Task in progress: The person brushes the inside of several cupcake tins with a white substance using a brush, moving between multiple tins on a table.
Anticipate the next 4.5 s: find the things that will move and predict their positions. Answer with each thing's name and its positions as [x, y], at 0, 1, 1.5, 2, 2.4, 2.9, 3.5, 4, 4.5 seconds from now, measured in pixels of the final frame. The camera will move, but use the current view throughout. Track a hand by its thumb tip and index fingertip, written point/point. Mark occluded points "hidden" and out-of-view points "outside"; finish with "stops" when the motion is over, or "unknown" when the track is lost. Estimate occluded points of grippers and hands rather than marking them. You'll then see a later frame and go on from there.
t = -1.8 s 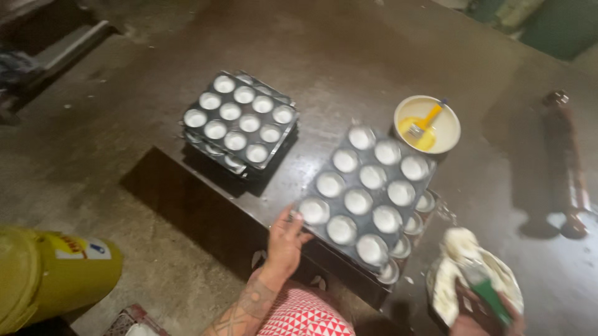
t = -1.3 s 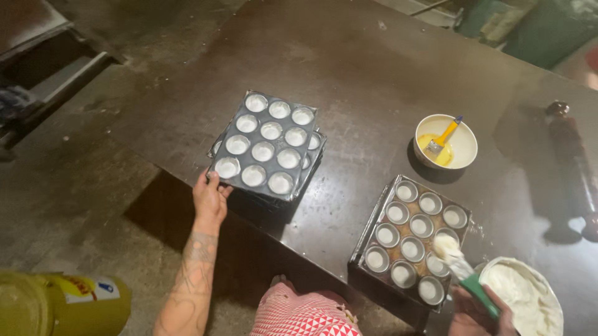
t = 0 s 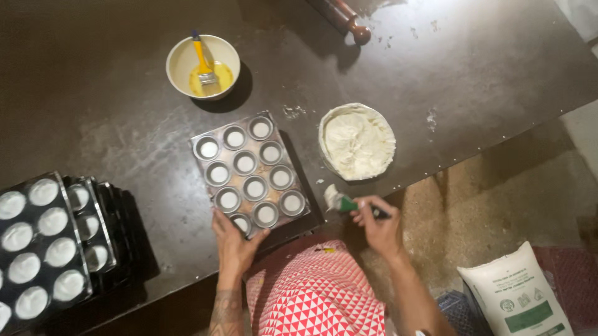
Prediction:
green-handled brush: [351, 204] [295, 210] [323, 198] [367, 149] [291, 207] [271, 205] [387, 133] [314, 166] [238, 225]
brown twelve-cup cupcake tin: [249, 175] [258, 184] [261, 181] [266, 176] [268, 176] [273, 171] [263, 176] [268, 176] [276, 167]
left hand: [268, 230]/[213, 207] [263, 238]/[206, 213] [263, 238]/[206, 212] [265, 237]/[209, 212] [266, 236]/[212, 211] [264, 236]/[211, 211] stops
right hand: [362, 201]/[355, 200] [318, 227]/[314, 224] [345, 190]/[329, 193] [368, 143]/[369, 148] [311, 215]/[296, 206] [261, 198]/[273, 209] [393, 126]/[391, 130] [326, 171]/[322, 164] [247, 242]/[243, 241]

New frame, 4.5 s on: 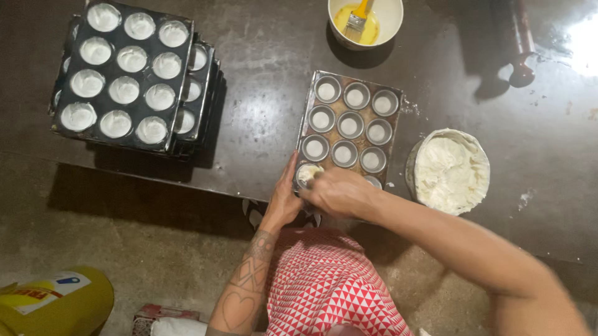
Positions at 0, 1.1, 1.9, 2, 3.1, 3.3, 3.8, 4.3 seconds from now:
green-handled brush: [316, 179] [460, 180] [377, 148] [384, 155] [411, 179] [365, 171] [372, 156] [497, 199]
right hand: [316, 199]/[312, 196] [476, 177]/[470, 181] [373, 151]/[374, 156] [394, 141]/[384, 153] [429, 204]/[421, 180] [388, 196]/[368, 180] [400, 159]/[381, 154] [504, 191]/[500, 196]

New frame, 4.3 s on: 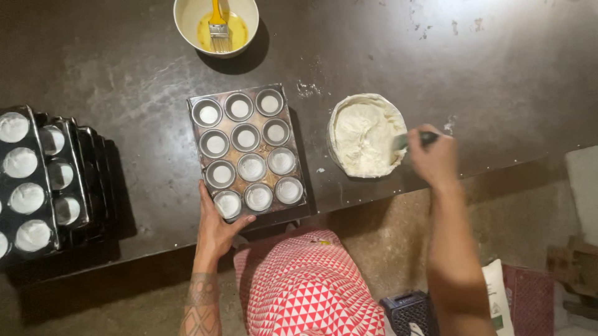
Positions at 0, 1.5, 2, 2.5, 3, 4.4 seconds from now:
green-handled brush: [411, 141] [341, 183] [405, 174] [403, 143] [282, 145] [270, 153]
left hand: [255, 219]/[198, 181] [243, 212]/[201, 169] [225, 222]/[183, 197] [257, 225]/[199, 189] stops
right hand: [412, 131]/[413, 136] [360, 186]/[347, 180] [420, 172]/[411, 172] [404, 134]/[404, 137] [302, 165]/[288, 156] [313, 176]/[278, 163]

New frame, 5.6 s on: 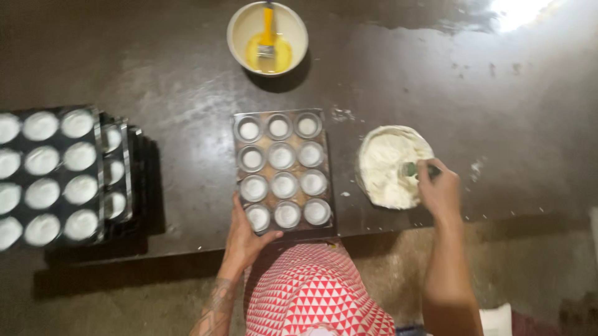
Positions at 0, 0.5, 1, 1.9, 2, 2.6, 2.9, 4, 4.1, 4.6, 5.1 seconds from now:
green-handled brush: [415, 170] [266, 170] [293, 148] [352, 141] [331, 137] [359, 129] [437, 155] [289, 113] [303, 116] [434, 156] [359, 146]
right hand: [416, 165]/[420, 167] [289, 185]/[275, 182] [320, 148]/[304, 146] [374, 159]/[359, 142] [361, 156]/[333, 145] [382, 133]/[364, 126] [442, 150]/[437, 154] [295, 92]/[296, 107] [321, 97]/[304, 105] [450, 145]/[440, 148] [380, 144]/[375, 139]

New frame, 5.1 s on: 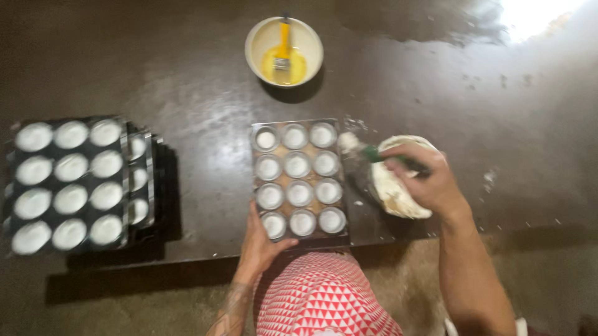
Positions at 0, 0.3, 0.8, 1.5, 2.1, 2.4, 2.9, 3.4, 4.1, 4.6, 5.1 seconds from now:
green-handled brush: [376, 154] [284, 149] [298, 129] [347, 196] [434, 159] [398, 169] [405, 177] [446, 201] [403, 212] [329, 203] [443, 206]
brown twelve-cup cupcake tin: [298, 179] [298, 181] [297, 181] [302, 177] [217, 156] [49, 169] [52, 177] [72, 178] stops
left hand: [297, 243]/[250, 200] [298, 245]/[251, 201] [298, 245]/[250, 200] [276, 227]/[258, 218] [210, 237]/[201, 216] [137, 209]/[110, 209] [131, 205]/[108, 214] [268, 225]/[223, 207] [300, 241]/[249, 197] [296, 233]/[246, 190] [295, 232]/[248, 190]
right hand: [397, 153]/[392, 148] [319, 176]/[285, 158] [317, 122]/[303, 124] [368, 199]/[354, 194] [469, 176]/[446, 172] [435, 179]/[416, 178] [443, 187]/[419, 183] [457, 196]/[448, 195] [419, 219]/[416, 212] [325, 223]/[330, 217] [459, 206]/[443, 201]

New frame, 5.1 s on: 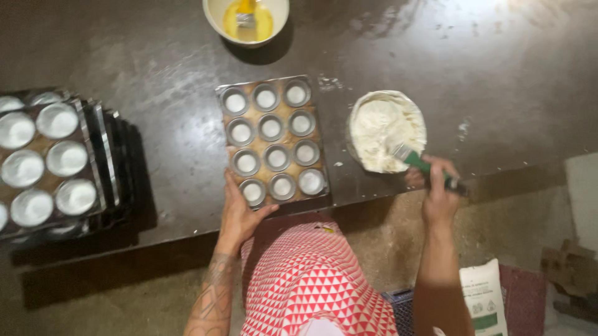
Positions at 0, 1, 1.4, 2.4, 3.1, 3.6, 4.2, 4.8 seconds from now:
green-handled brush: [422, 165] [293, 195] [333, 184] [291, 200] [295, 176] [411, 155] [319, 166] [393, 153]
right hand: [437, 164]/[422, 160] [309, 215]/[301, 208] [357, 176]/[339, 176] [332, 226]/[291, 202] [322, 166]/[303, 170] [412, 141]/[415, 153] [346, 183]/[325, 176] [406, 155]/[396, 146]

